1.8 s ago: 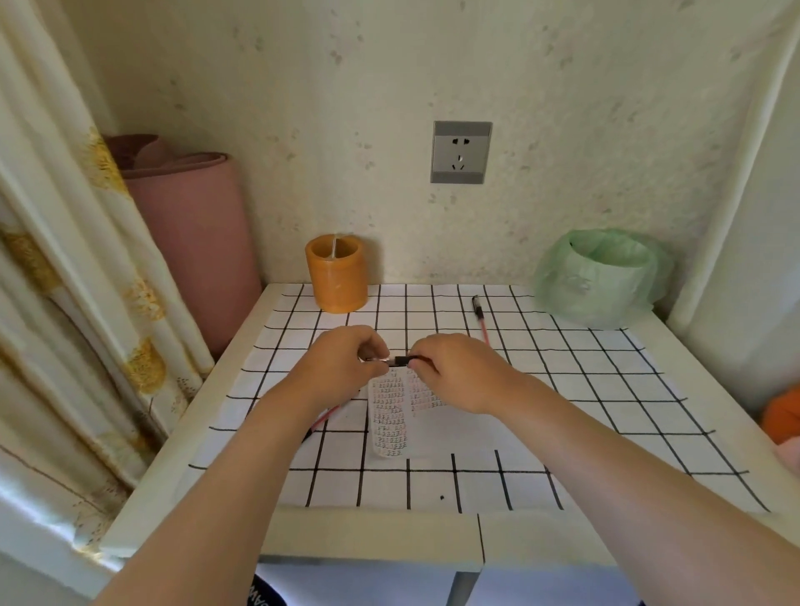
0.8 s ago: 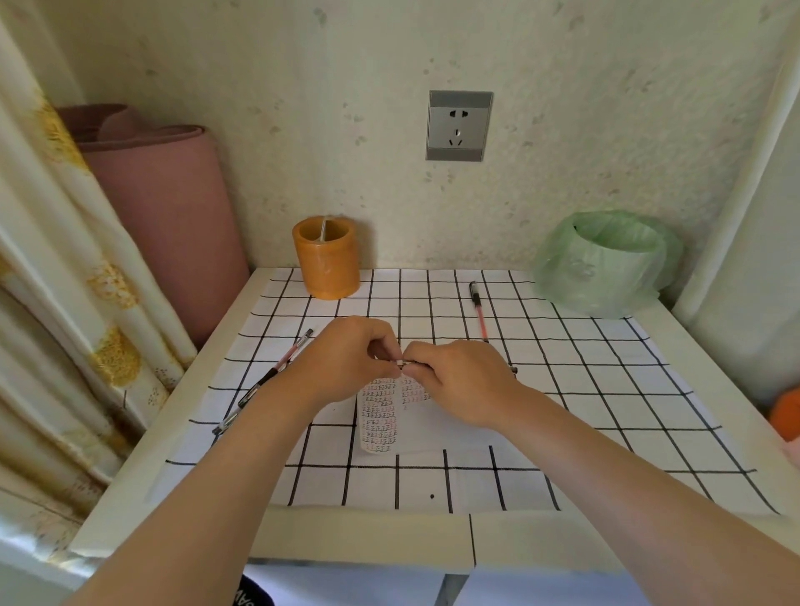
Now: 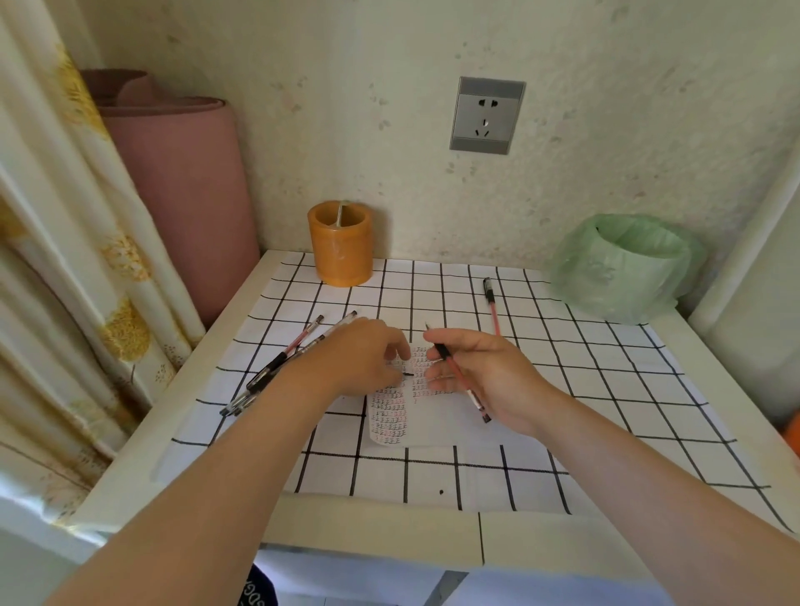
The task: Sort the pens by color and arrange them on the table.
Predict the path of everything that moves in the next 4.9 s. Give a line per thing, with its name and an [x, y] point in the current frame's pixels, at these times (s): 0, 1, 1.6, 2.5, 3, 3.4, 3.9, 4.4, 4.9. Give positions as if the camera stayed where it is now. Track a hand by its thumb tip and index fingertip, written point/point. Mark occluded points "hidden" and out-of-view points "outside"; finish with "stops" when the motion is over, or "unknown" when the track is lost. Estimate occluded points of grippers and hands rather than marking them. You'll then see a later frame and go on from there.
red pen with black grip: [459, 374] [472, 377] [468, 382] [470, 382] [469, 384] [473, 378] [480, 350] [456, 348] [447, 358]
left hand: [403, 374]/[410, 355] [425, 387]/[415, 360] [426, 388]/[415, 358] [427, 388]/[414, 359] [428, 388]/[415, 359] [428, 389]/[415, 359] [394, 376]/[399, 364] [395, 357]/[398, 346] [426, 366]/[426, 355]
right hand: [452, 363]/[424, 343] [435, 396]/[441, 392] [431, 399]/[442, 395] [430, 399]/[441, 395] [429, 400]/[441, 398] [434, 397]/[445, 393] [457, 346]/[438, 325] [448, 352]/[438, 340] [440, 360]/[426, 353]

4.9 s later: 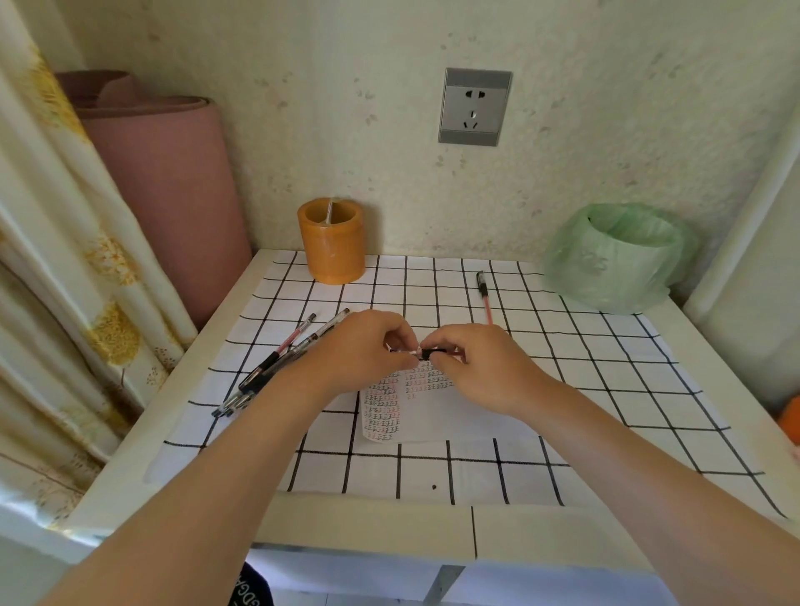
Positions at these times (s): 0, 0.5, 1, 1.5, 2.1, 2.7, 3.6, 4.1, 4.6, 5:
red pen with black grip: [438, 354] [457, 360] [430, 321] [512, 295] [509, 288] [511, 302] stops
red pen with black grip: hidden hidden hidden hidden hidden [305, 398] [342, 352] [410, 345] [442, 348] [439, 351]
left hand: [418, 362]/[417, 351] [444, 350]/[442, 363] [400, 303]/[393, 293] [448, 379]/[441, 342] [446, 397]/[444, 341] [332, 343]/[336, 331] [305, 363]/[326, 353] [386, 339]/[390, 346] [421, 343]/[423, 337] [416, 350]/[416, 349]
right hand: [432, 356]/[417, 349] [419, 365]/[464, 376] [461, 336]/[450, 327] [522, 315]/[519, 310] [511, 316]/[514, 321] [365, 340]/[354, 339] [363, 350]/[361, 341] [388, 354]/[387, 334] [430, 345]/[438, 357] [419, 346]/[426, 358]

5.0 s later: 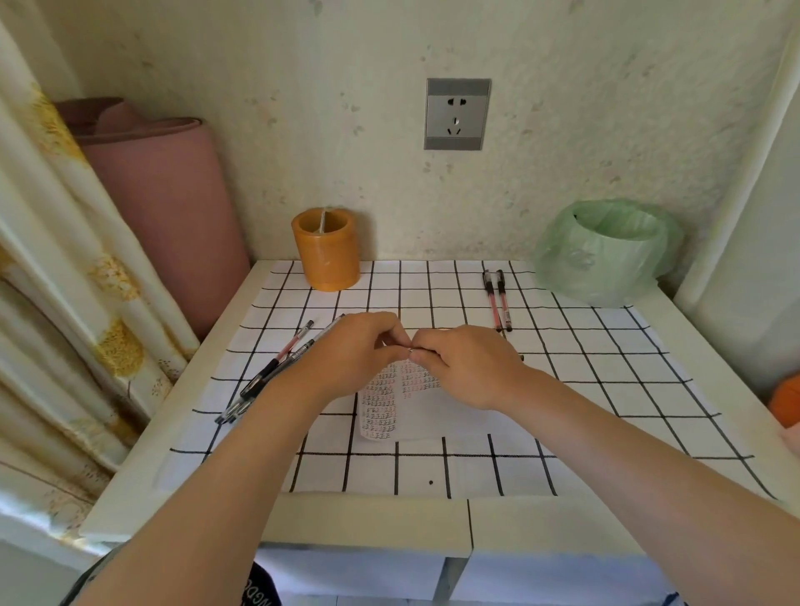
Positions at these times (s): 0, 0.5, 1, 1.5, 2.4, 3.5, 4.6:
red pen with black grip: [432, 351] [447, 352] [443, 339] [458, 329] [466, 368] stops
left hand: [409, 351]/[409, 350] [410, 351]/[410, 350] [375, 361]/[378, 356] [405, 382]/[414, 344] [420, 381]/[414, 350] stops
right hand: [411, 347]/[420, 358] [412, 350]/[424, 360] [446, 343]/[428, 332] [423, 342]/[404, 345] [423, 387]/[433, 385] [420, 394]/[435, 390] [423, 397]/[435, 391]

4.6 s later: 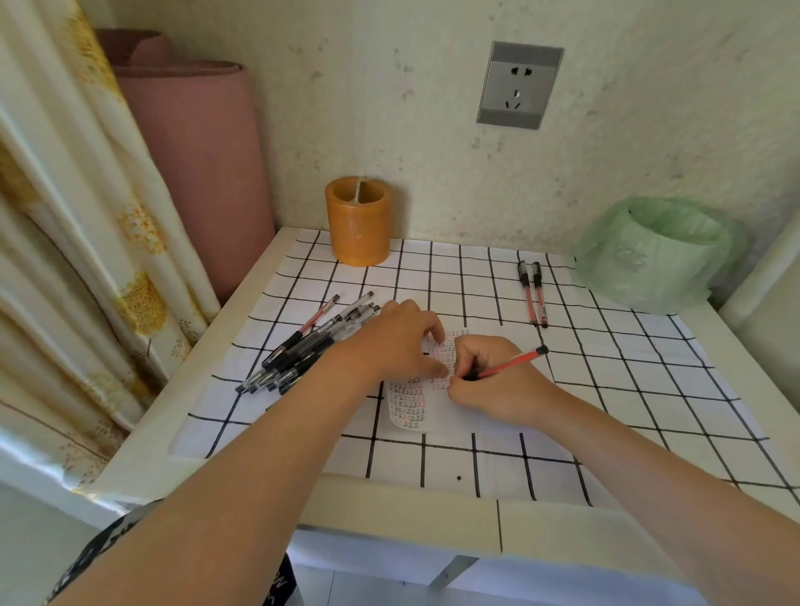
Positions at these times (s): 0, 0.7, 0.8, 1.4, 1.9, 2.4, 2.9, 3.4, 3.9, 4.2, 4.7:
red pen with black grip: [500, 367] [498, 341] [498, 330] [470, 337] [479, 337] [487, 345] [477, 344] [486, 286] [554, 290] [543, 274] [546, 295]
left hand: [449, 370]/[444, 337] [417, 358]/[417, 344] [419, 353]/[419, 341] [426, 338]/[429, 327] [471, 337]/[458, 340] [472, 337]/[473, 348] [461, 342]/[463, 344] [429, 290]/[425, 273] [467, 379]/[465, 334] [462, 368]/[460, 327] [307, 311]/[317, 301]
right hand: [453, 387]/[468, 382] [484, 330]/[463, 307] [487, 320]/[460, 308] [469, 338]/[460, 333] [451, 350]/[479, 358] [448, 350]/[503, 363] [436, 359]/[475, 355] [513, 307]/[503, 302] [563, 308]/[560, 311] [549, 292]/[536, 292] [375, 316]/[355, 313]

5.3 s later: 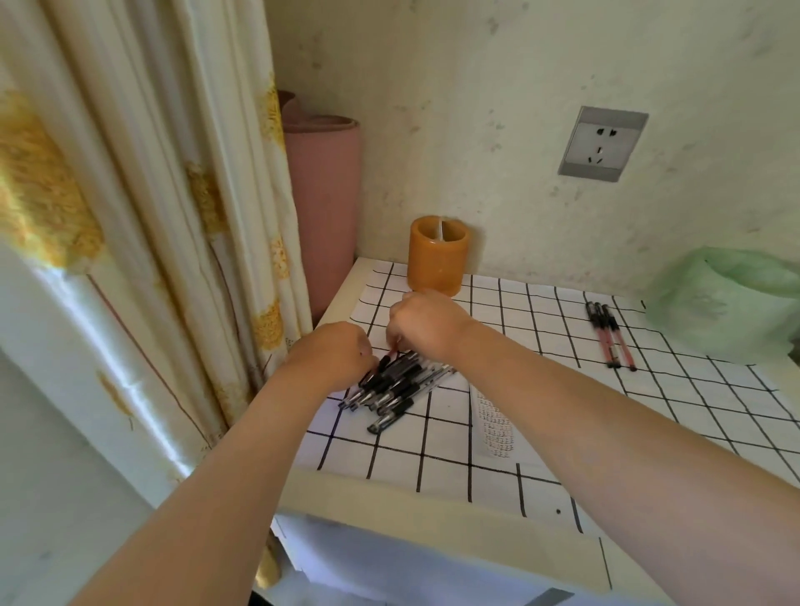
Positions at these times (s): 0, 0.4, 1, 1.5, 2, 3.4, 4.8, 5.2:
red pen with black grip: [419, 336] [411, 326] [546, 358] [586, 375] [616, 389] [610, 400] [614, 407] [615, 407]
left hand: [376, 356]/[368, 358] [389, 335]/[389, 325] [506, 362]/[511, 355] [536, 373]/[531, 369] [495, 378]/[498, 374] [537, 403]/[531, 371] stops
right hand: [401, 342]/[388, 342] [433, 317]/[426, 318] [515, 358]/[514, 365] [538, 368]/[533, 374] [569, 365]/[549, 363] [540, 414]/[556, 413] stops

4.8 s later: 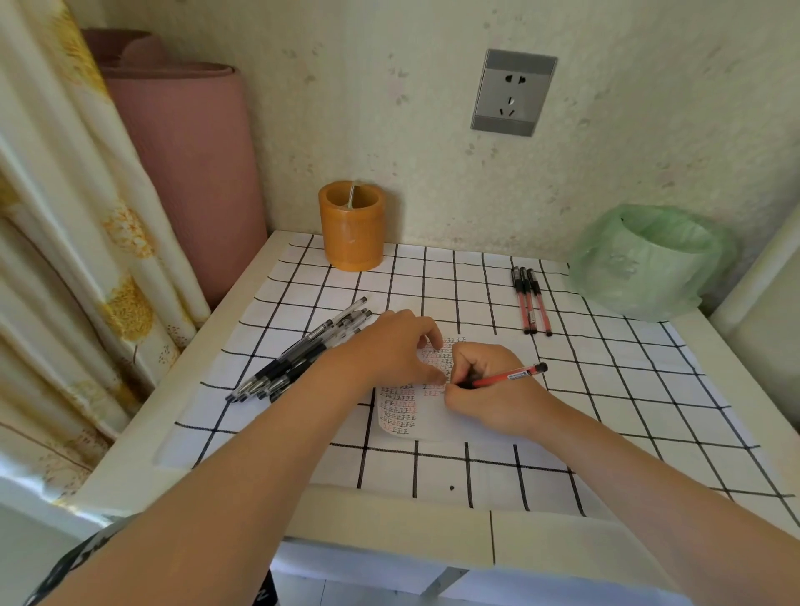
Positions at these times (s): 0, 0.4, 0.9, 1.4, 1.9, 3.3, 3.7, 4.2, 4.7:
red pen with black grip: [499, 379] [500, 379] [518, 356] [502, 343] [481, 337] [474, 339] [478, 295] [561, 294] [554, 288]
left hand: [447, 377]/[443, 344] [448, 378]/[442, 344] [446, 377]/[442, 344] [418, 365]/[419, 354] [418, 346]/[423, 332] [447, 338]/[448, 339] [427, 300]/[416, 275] [462, 375]/[460, 336] [442, 349]/[445, 318]
right hand: [449, 391]/[462, 390] [449, 393]/[460, 392] [460, 365]/[475, 366] [475, 337]/[455, 313] [461, 344]/[459, 331] [440, 360]/[458, 347] [504, 318]/[489, 310] [563, 314]/[562, 301] [511, 299]/[497, 292]

